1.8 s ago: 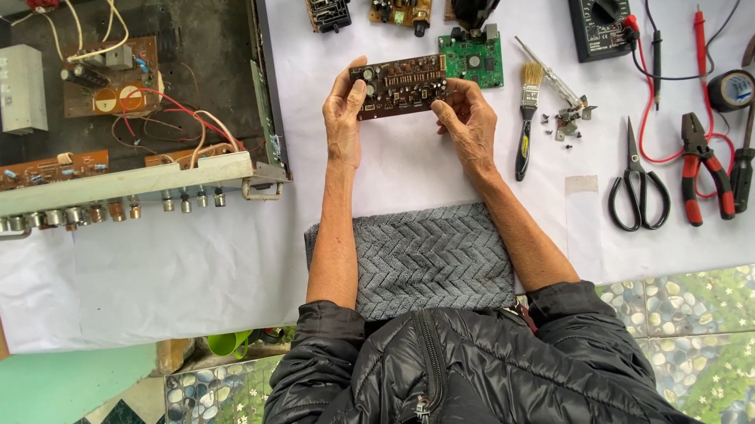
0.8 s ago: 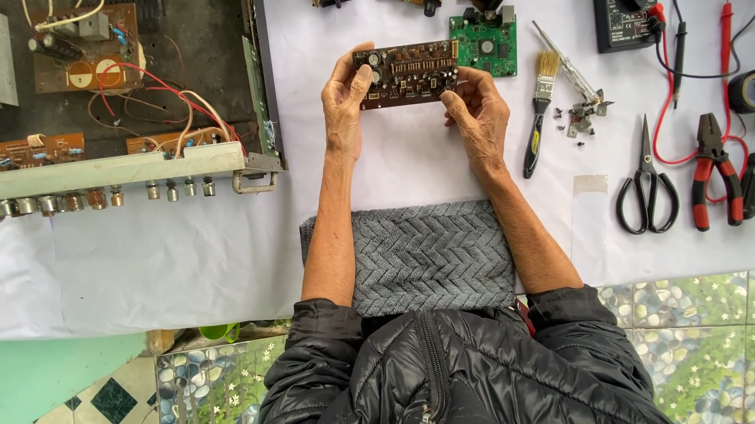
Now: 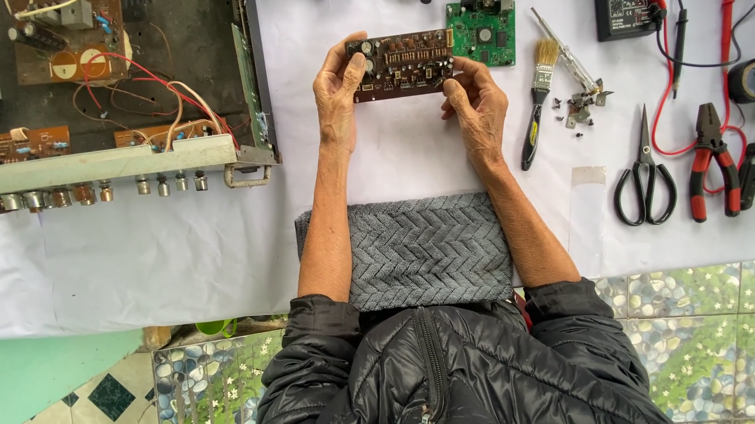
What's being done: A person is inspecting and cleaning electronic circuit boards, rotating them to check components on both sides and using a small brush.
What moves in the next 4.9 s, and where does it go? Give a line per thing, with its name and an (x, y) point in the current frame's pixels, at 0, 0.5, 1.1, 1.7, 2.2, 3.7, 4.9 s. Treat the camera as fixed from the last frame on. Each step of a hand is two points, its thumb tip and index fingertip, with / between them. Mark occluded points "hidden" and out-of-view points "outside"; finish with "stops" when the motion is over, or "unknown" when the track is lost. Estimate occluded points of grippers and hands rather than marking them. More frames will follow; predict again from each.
left hand: (361, 58)/(363, 38) (361, 57)/(363, 38) (376, 65)/(373, 46) (378, 67)/(374, 47) (379, 66)/(375, 47) (357, 58)/(356, 38) (359, 64)/(360, 34)
right hand: (449, 81)/(452, 62) (441, 84)/(452, 61) (437, 85)/(460, 62) (438, 83)/(461, 64) (438, 83)/(463, 65) (450, 82)/(451, 62) (438, 85)/(438, 76)

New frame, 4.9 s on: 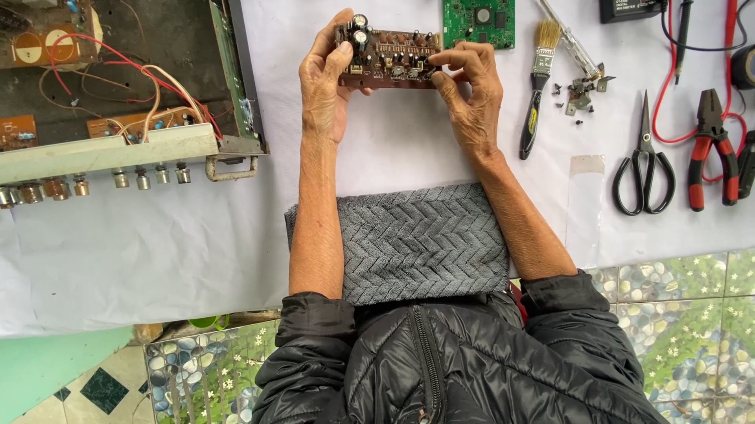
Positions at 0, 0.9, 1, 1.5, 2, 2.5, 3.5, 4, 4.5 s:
brown circuit board with green underside: (389, 58) (390, 59) (391, 59) (394, 61) (398, 59) (400, 52) (404, 47) stops
left hand: (350, 48)/(351, 15) (353, 49)/(352, 16) (354, 49)/(354, 17) (358, 52)/(359, 20) (361, 52)/(363, 21) (355, 54)/(355, 14) (357, 52)/(355, 14) (369, 48)/(352, 8) (375, 52)/(353, 5)
right hand: (435, 71)/(435, 61) (431, 72)/(435, 67) (433, 72)/(436, 67) (435, 70)/(441, 70) (440, 66)/(446, 70) (457, 60)/(465, 36) (457, 62)/(458, 37) (457, 64)/(463, 38) (451, 65)/(465, 57)

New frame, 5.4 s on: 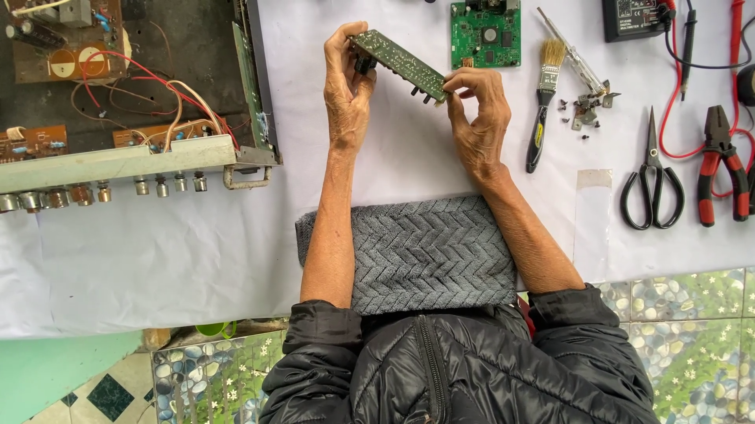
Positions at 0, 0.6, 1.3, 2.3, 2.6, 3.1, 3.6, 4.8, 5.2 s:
brown circuit board with green underside: (399, 65) (389, 68) (386, 70) stops
left hand: (367, 78)/(361, 30) (372, 65)/(346, 29) stops
right hand: (451, 89)/(449, 87) (443, 97)/(435, 94) (438, 101)/(427, 96) (432, 103)/(422, 101) (429, 103)/(420, 101) (427, 105)/(419, 102) (427, 105)/(417, 101) (426, 106)/(421, 100) (429, 105)/(426, 99)

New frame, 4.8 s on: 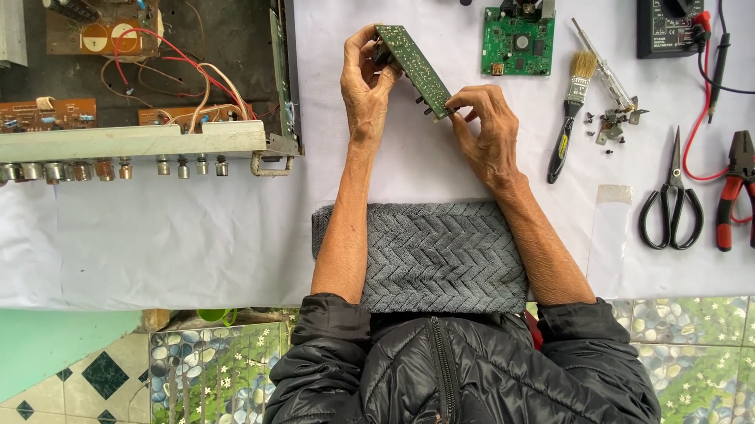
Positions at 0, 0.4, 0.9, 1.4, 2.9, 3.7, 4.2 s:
brown circuit board with green underside: (414, 71) (415, 72) (416, 71) (416, 70) (432, 59) (435, 49) (424, 36)
right hand: (455, 110)/(452, 103) (457, 108)/(455, 102) (460, 108)/(459, 99) (461, 104)/(462, 96) (472, 91)/(476, 90) (467, 87)/(476, 73) (455, 65)/(461, 52)

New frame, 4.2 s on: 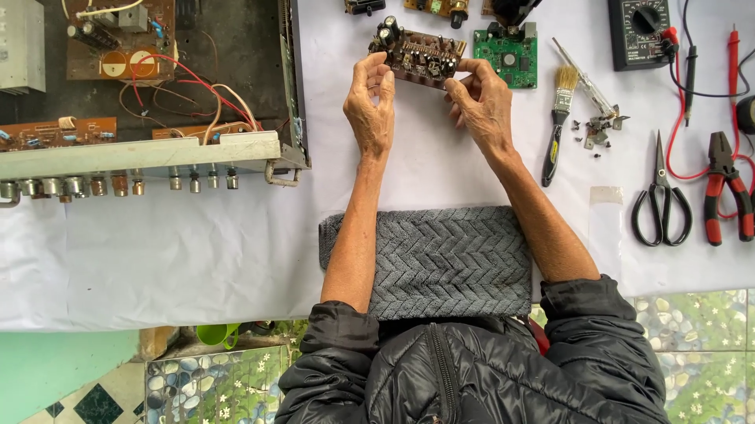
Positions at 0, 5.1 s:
right hand: (450, 81)/(454, 70) (502, 19)/outside

